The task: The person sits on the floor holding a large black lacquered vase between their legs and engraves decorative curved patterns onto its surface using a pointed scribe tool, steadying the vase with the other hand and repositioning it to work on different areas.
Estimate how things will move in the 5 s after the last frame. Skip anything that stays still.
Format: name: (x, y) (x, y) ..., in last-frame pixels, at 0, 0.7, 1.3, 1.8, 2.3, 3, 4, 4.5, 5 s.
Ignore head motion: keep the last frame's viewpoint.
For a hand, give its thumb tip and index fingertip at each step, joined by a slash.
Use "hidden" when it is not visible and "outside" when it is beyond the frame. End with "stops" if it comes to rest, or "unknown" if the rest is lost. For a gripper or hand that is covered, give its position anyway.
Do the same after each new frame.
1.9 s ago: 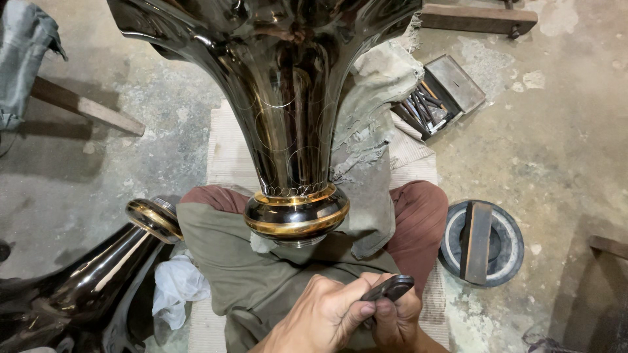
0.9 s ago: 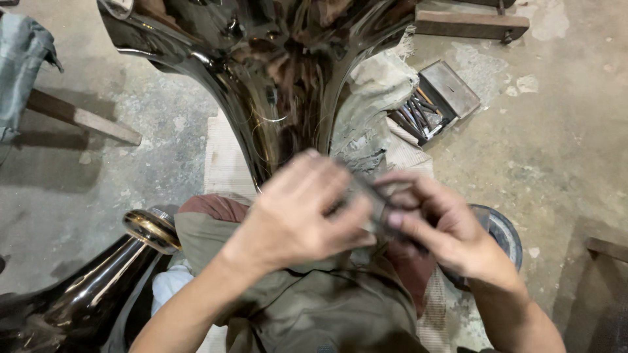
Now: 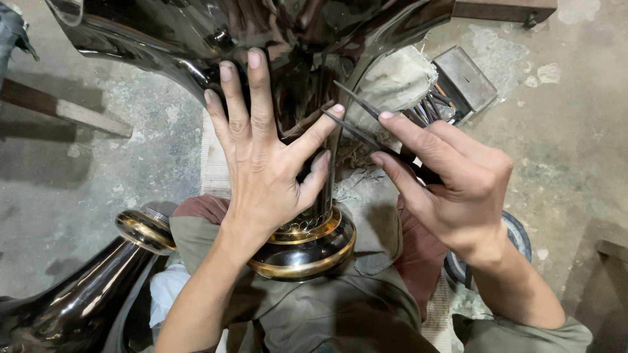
dark metal scribing divider: (385, 137) (384, 137) (384, 138) (383, 138) (382, 138) (381, 139) (377, 147) (375, 151) (373, 154)
left hand: (327, 154)/(339, 110) (327, 154)/(341, 113) (327, 154)/(340, 112) (327, 153)/(339, 111) (327, 154)/(340, 112) (326, 156)/(338, 114) (300, 147)/(291, 116) (321, 139)/(288, 90) (326, 151)/(202, 93)
right hand: (380, 154)/(387, 112) (381, 152)/(386, 111) (380, 152)/(385, 110) (379, 152)/(383, 114) (378, 152)/(384, 114) (377, 154)/(383, 116) (383, 160)/(353, 141) (356, 166)/(363, 120) (362, 174)/(371, 123)

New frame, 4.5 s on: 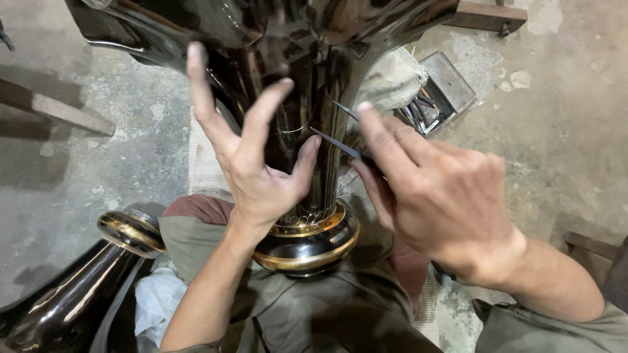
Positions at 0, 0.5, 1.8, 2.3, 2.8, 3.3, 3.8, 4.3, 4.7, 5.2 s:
large black lacquered vase with gold rings: (289, 88) (288, 92) (287, 99) (287, 100) (288, 98) (287, 98) (286, 98) (280, 105) stops
dark metal scribing divider: (371, 149) (369, 152) (372, 156) (371, 156) (369, 155) (366, 157) (364, 154) (362, 151) (356, 145) (354, 139)
left hand: (316, 138)/(286, 89) (321, 149)/(200, 89) (329, 147)/(204, 91) (328, 145)/(207, 90) (327, 142)/(208, 89) (324, 142)/(206, 91) (326, 143)/(201, 85) (312, 154)/(193, 98) (307, 156)/(188, 100) (307, 157)/(189, 99)
right hand: (353, 163)/(359, 119) (358, 171)/(366, 122) (362, 181)/(367, 130) (362, 180)/(368, 131) (358, 176)/(364, 130) (355, 177)/(361, 130) (357, 175)/(364, 131) (361, 173)/(358, 131) (366, 167)/(354, 125) (382, 149)/(352, 123)

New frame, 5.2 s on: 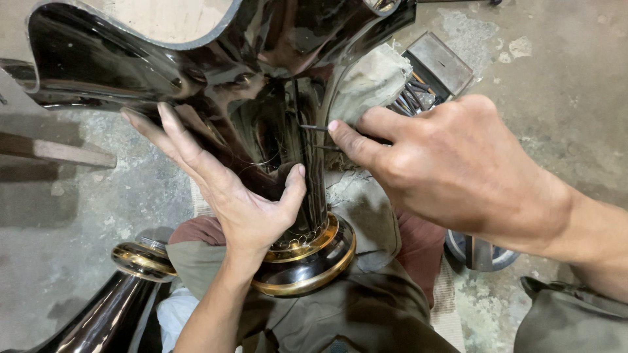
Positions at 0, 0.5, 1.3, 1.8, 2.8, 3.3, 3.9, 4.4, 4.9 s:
large black lacquered vase with gold rings: (261, 118) (260, 117) (278, 103) (288, 100) (275, 112) (265, 125) (250, 130) (248, 122) (262, 126)
dark metal scribing divider: (343, 143) (340, 139) (354, 144) (361, 128) (349, 150) (345, 150) (333, 140) (329, 133) (458, 45)
left hand: (301, 165)/(171, 130) (301, 165)/(166, 128) (337, 195)/(211, 116) (347, 191)/(224, 115) (332, 208)/(203, 131) (324, 221)/(191, 143) (311, 230)/(174, 153) (307, 224)/(175, 146) (309, 213)/(180, 143)
right hand: (373, 150)/(339, 127) (382, 144)/(340, 126) (359, 156)/(350, 114) (349, 150)/(344, 137) (357, 162)/(356, 115) (362, 177)/(344, 127) (393, 159)/(331, 127) (373, 147)/(324, 119) (407, 64)/(420, 19)

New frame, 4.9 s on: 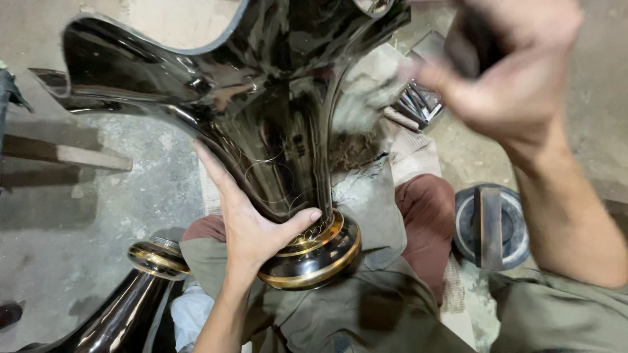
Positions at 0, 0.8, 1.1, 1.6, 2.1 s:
large black lacquered vase with gold rings: (270, 127) (292, 144) (293, 121) (316, 106) (320, 106)
dark metal scribing divider: (461, 44) (207, 73) (256, 78) (441, 122) (431, 170)
left hand: (317, 212)/(192, 145) (280, 191)/(241, 98) (289, 185)/(244, 98) (343, 178)/(248, 94) (340, 184)/(276, 105)
right hand: (410, 64)/(423, 20) (212, 76)/(222, 35) (285, 80)/(244, 21) (425, 127)/(421, 97) (418, 185)/(432, 137)

